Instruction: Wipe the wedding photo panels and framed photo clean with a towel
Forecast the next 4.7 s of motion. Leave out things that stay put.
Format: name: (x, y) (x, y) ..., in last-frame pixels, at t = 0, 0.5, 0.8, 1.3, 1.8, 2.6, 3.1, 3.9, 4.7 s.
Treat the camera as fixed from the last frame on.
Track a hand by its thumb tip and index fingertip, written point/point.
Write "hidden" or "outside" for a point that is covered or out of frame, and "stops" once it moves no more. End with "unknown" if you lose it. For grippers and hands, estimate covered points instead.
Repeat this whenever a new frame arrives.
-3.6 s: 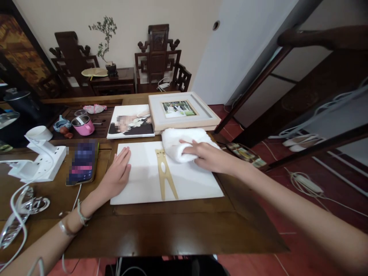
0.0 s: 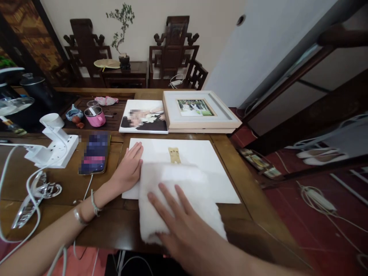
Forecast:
fluffy white towel: (177, 201) (169, 147) (178, 199) (159, 156) (172, 159) (208, 147) (213, 172) (216, 164) (238, 208)
left hand: (143, 160)/(146, 147) (142, 159)/(146, 147) (143, 159)/(146, 147) (131, 147)/(135, 139) (143, 162)/(146, 149) (142, 163)/(146, 150) (143, 163)/(145, 148) stops
right hand: (157, 230)/(158, 226) (164, 170)/(152, 164) (161, 232)/(159, 229) (152, 185)/(141, 180) (177, 180)/(161, 177) (207, 146)/(191, 144) (232, 199)/(212, 201) (235, 186)/(207, 180) (262, 235)/(228, 223)

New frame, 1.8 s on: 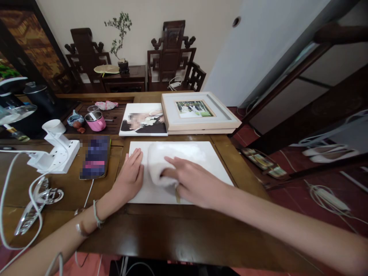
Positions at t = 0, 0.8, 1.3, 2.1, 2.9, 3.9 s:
fluffy white towel: (171, 161) (207, 149) (214, 174) (216, 165) (240, 210) (203, 163)
right hand: (177, 182)/(161, 179) (207, 148)/(190, 146) (235, 201)/(214, 203) (236, 187)/(208, 182) (267, 238)/(231, 226) (213, 180)/(196, 181)

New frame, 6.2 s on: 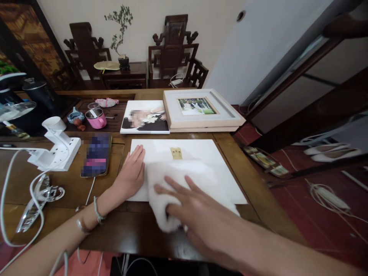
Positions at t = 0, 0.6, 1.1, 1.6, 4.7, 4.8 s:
fluffy white towel: (184, 190) (178, 198) (153, 146) (209, 147) hidden (229, 186)
left hand: (144, 163)/(148, 150) (137, 153)/(143, 144) (147, 165)/(155, 158) (146, 165)/(151, 154) (147, 164)/(149, 151) (147, 164)/(148, 151)
right hand: (188, 225)/(167, 220) (186, 237)/(166, 235) (147, 142)/(140, 146) (207, 144)/(192, 144) unknown

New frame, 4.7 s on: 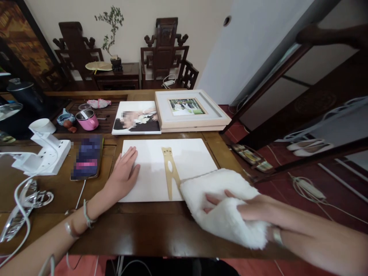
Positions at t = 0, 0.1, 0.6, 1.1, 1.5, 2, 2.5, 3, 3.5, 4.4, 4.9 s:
fluffy white towel: hidden (214, 183) (188, 158) (184, 154) (191, 179) (170, 147) (177, 204) (161, 162) (168, 160) (152, 147) (183, 149)

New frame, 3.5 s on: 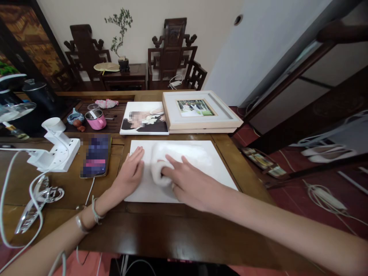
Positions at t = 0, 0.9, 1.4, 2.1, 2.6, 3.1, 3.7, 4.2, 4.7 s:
fluffy white towel: (178, 161) (162, 148) (193, 151) (227, 177) (215, 163) (207, 151) (227, 192) (195, 161) (182, 149)
left hand: (143, 161)/(147, 150) (146, 166)/(153, 156) stops
right hand: (177, 187)/(161, 184) (154, 145)/(146, 149) (188, 148)/(174, 144) (247, 192)/(222, 186) (231, 184)/(214, 188) (218, 164)/(208, 168) (260, 214)/(232, 215) (197, 189)/(179, 187) (186, 168)/(171, 168)

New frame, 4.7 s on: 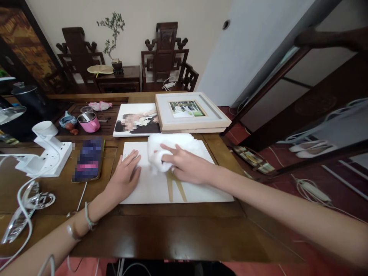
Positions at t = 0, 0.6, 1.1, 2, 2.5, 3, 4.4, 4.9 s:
fluffy white towel: (173, 150) (176, 175) (178, 206) (165, 158) (165, 148) (209, 177) (203, 164) (192, 145)
right hand: (177, 168)/(163, 169) (176, 202)/(160, 198) (164, 243)/(153, 230) (173, 174)/(161, 178) (159, 147)/(151, 150) (227, 198)/(203, 194) (223, 189)/(196, 189) (217, 161)/(191, 164)

